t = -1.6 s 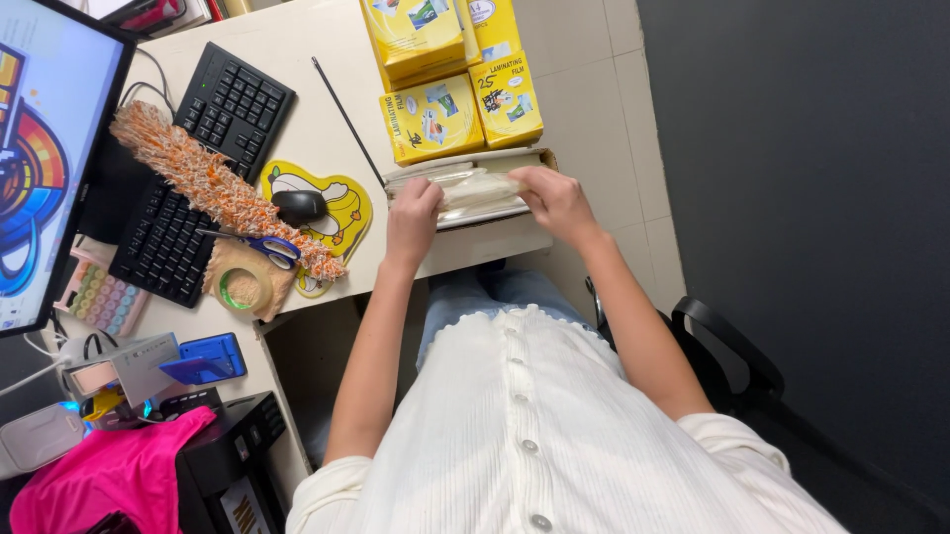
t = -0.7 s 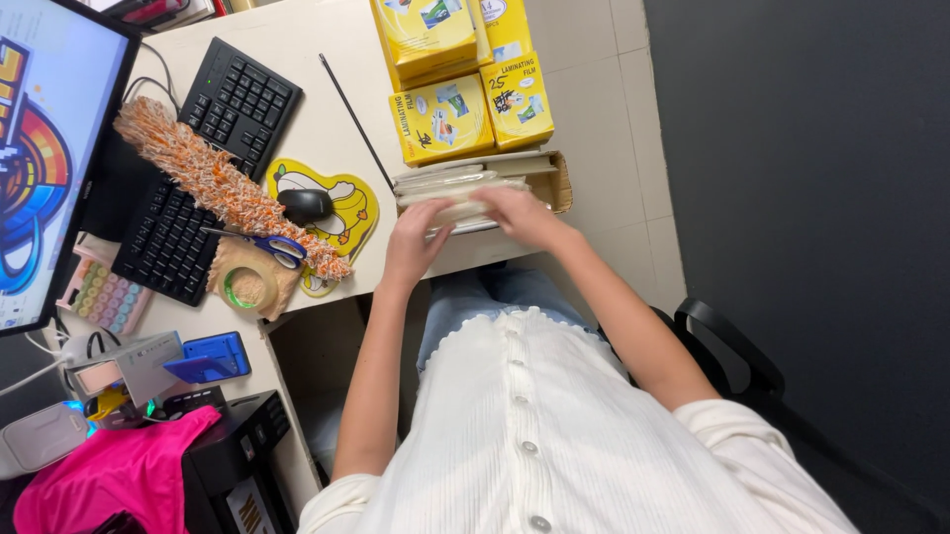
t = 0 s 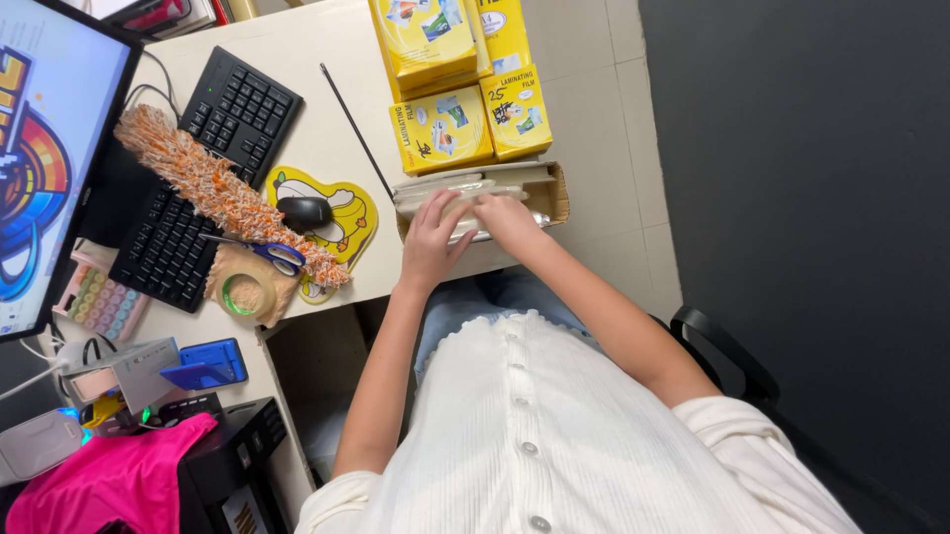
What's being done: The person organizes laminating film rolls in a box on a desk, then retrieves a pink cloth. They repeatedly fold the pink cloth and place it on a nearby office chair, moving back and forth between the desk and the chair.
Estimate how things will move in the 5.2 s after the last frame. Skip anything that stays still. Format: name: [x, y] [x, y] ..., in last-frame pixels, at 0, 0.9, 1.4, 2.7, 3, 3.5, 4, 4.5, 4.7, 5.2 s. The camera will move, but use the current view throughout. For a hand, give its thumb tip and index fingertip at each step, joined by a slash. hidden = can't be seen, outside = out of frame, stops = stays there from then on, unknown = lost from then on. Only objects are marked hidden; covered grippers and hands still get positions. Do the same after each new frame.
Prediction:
thin black stick: [358, 131] [358, 131] [358, 131] [353, 138] [381, 123] [388, 122] [388, 122] [388, 122] [388, 122] hidden
orange fluffy duster: [227, 194] [227, 194] [227, 194] [227, 194] [227, 194] [227, 194] [219, 177] [241, 178] [325, 118] [378, 125]
blue-handled scissors: [264, 251] [264, 251] [264, 251] [264, 251] [264, 251] [264, 251] [272, 248] [246, 240] [255, 216] [349, 167]
left hand: [473, 233]/[464, 202] [465, 242]/[432, 190] [450, 237]/[378, 202] [382, 177]/[364, 150] [407, 170]/[398, 144] [390, 179]/[388, 162] [234, 228]/[239, 224] [260, 248]/[233, 235] [268, 239]/[250, 219] [360, 197]/[352, 171]
right hand: [486, 219]/[483, 219] [502, 210]/[499, 186] [564, 191]/[576, 172] [382, 224]/[362, 204] [381, 213]/[369, 191] [352, 216]/[336, 200] [277, 258]/[277, 239] [288, 266]/[290, 248] [331, 235]/[337, 215] [364, 250]/[370, 210]

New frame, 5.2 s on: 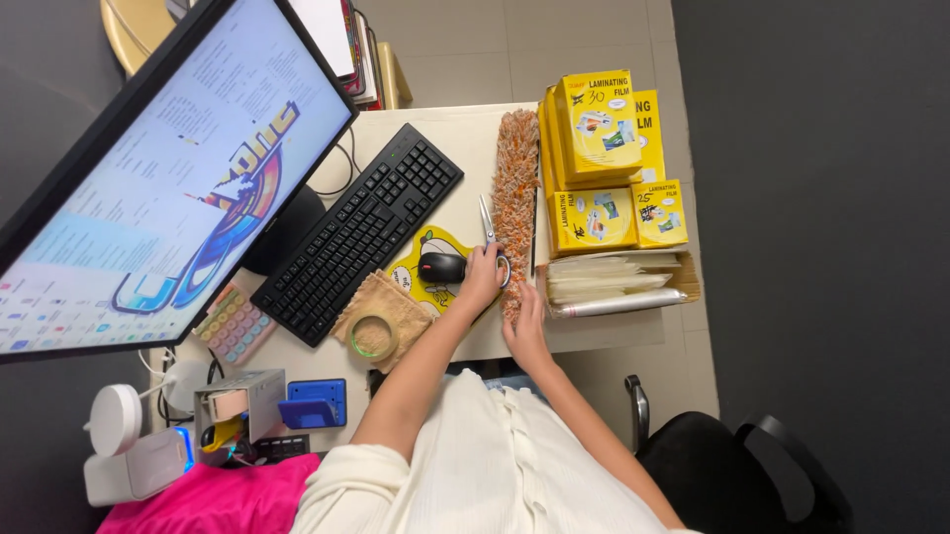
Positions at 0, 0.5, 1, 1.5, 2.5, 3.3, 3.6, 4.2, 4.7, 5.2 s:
orange fluffy duster: [515, 211] [510, 175] stops
black two-compartment organizer case: outside outside outside outside outside [444, 302] [505, 259] [577, 153] [598, 118] [600, 108]
left hand: [501, 269]/[500, 246] [487, 310]/[480, 294] [362, 531]/[356, 520] outside outside [405, 428]/[392, 433] [462, 354]/[449, 358] [521, 205]/[508, 204] [541, 148]/[527, 145] [539, 166]/[521, 149]
right hand: [507, 317]/[525, 282] [493, 337]/[484, 299] [399, 504]/[360, 496] outside outside [563, 336]/[570, 312] [629, 302]/[641, 279] [693, 203]/[711, 185] [696, 161]/[713, 146] [691, 180]/[727, 156]

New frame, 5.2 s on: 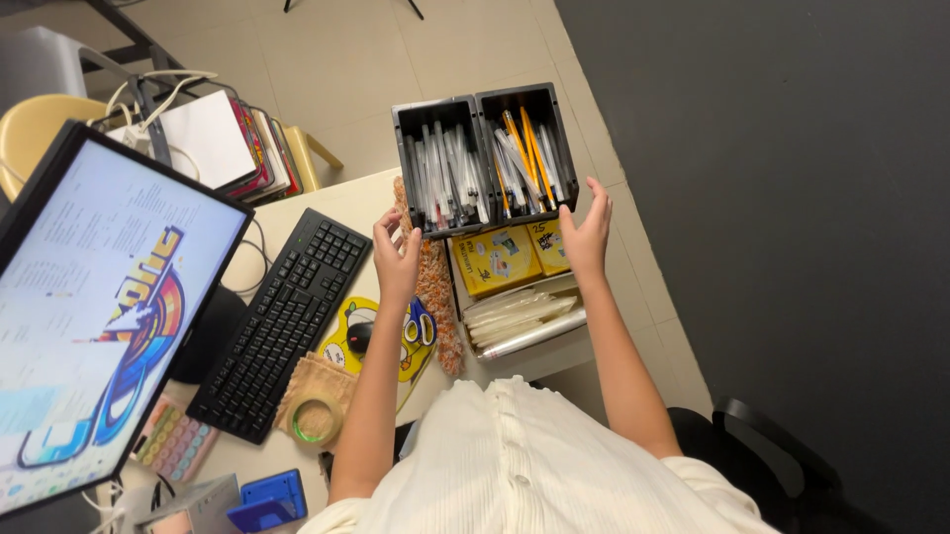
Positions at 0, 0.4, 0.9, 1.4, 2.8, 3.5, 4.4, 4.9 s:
left hand: [417, 229]/[399, 217] [413, 303]/[398, 291] [364, 479]/[354, 465] outside outside outside outside outside
right hand: [562, 208]/[587, 181] [478, 292]/[474, 260] [386, 487]/[354, 474] outside outside outside outside outside

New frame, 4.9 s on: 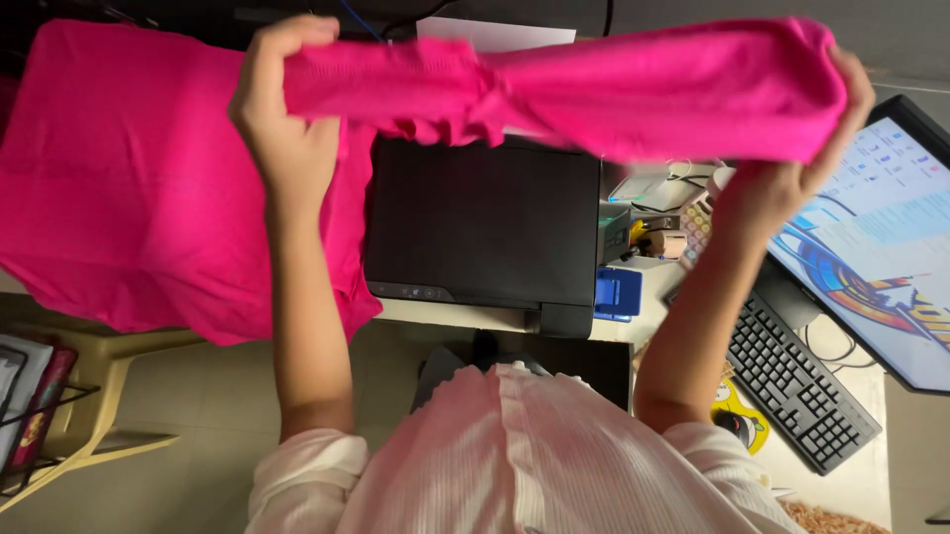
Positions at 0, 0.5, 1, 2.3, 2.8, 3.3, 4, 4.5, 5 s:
pink cloth: [557, 92] [486, 217] [492, 216] [477, 220] [465, 224] [383, 346] outside outside [194, 522]
left hand: [326, 87]/[319, 39] [356, 271]/[361, 252] [388, 157]/[392, 132] [461, 280]/[452, 257] [411, 271]/[409, 264] [241, 406]/[250, 389] outside outside outside
right hand: [797, 99]/[835, 55] [650, 278]/[638, 261] [623, 209]/[630, 216] [518, 183]/[530, 167] [503, 193]/[521, 191] [384, 270]/[386, 264] [214, 491]/[211, 488] outside outside

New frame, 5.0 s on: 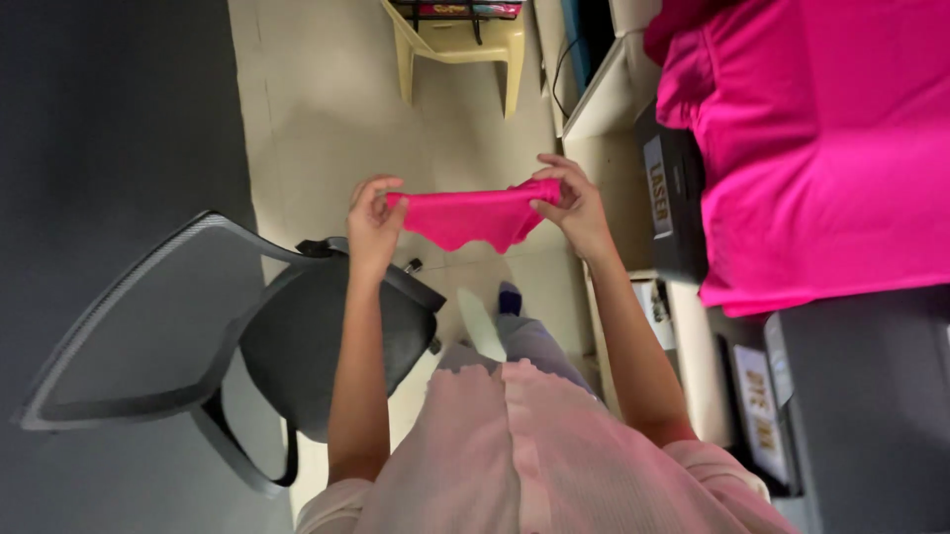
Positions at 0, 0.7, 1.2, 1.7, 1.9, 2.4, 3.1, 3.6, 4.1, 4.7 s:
pink cloth: [472, 214] [385, 258] [309, 342] [319, 388] [329, 378] [323, 330] stops
pink cloth: [824, 148] [824, 148] [824, 148] [824, 148] [824, 148] [824, 148] [824, 148] [807, 145] [843, 127] [865, 133]
left hand: [404, 201]/[398, 183] [293, 298]/[283, 286] [178, 417]/[164, 409] [209, 459]/[197, 455] [196, 436]/[188, 429] [282, 386]/[273, 374] [526, 243]/[536, 227] [678, 135]/[673, 133] [730, 19]/outside outside
right hand: [532, 206]/[537, 177] [410, 221]/[401, 211] [278, 319]/[275, 309] [287, 383]/[278, 374] [289, 357]/[288, 348] [327, 347]/[308, 332] [549, 242]/[555, 212] [718, 247]/[733, 233] [866, 215]/[889, 199] outside

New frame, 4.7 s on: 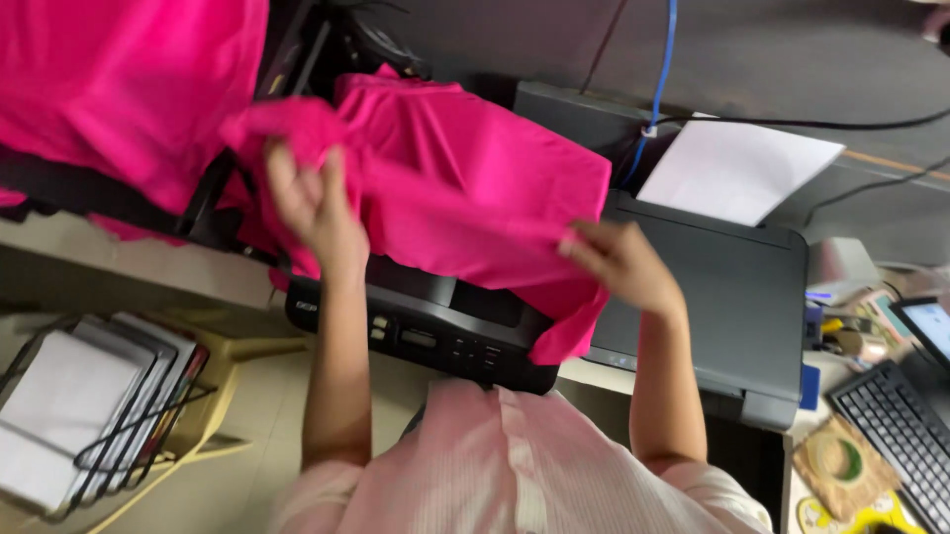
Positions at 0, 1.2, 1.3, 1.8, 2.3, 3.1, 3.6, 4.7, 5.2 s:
pink cloth: [453, 200] [465, 178] [468, 193] [502, 464] outside outside outside outside hidden
left hand: [336, 155]/[303, 137] [415, 214]/[409, 209] [388, 227]/[389, 222] [382, 464]/[340, 469] outside outside outside outside [211, 400]/[215, 384]
right hand: [562, 246]/[564, 242] [542, 121]/[546, 140] [561, 118]/[556, 138] [550, 296]/[538, 297] [465, 475]/[468, 477] outside outside outside [202, 373]/[181, 368]

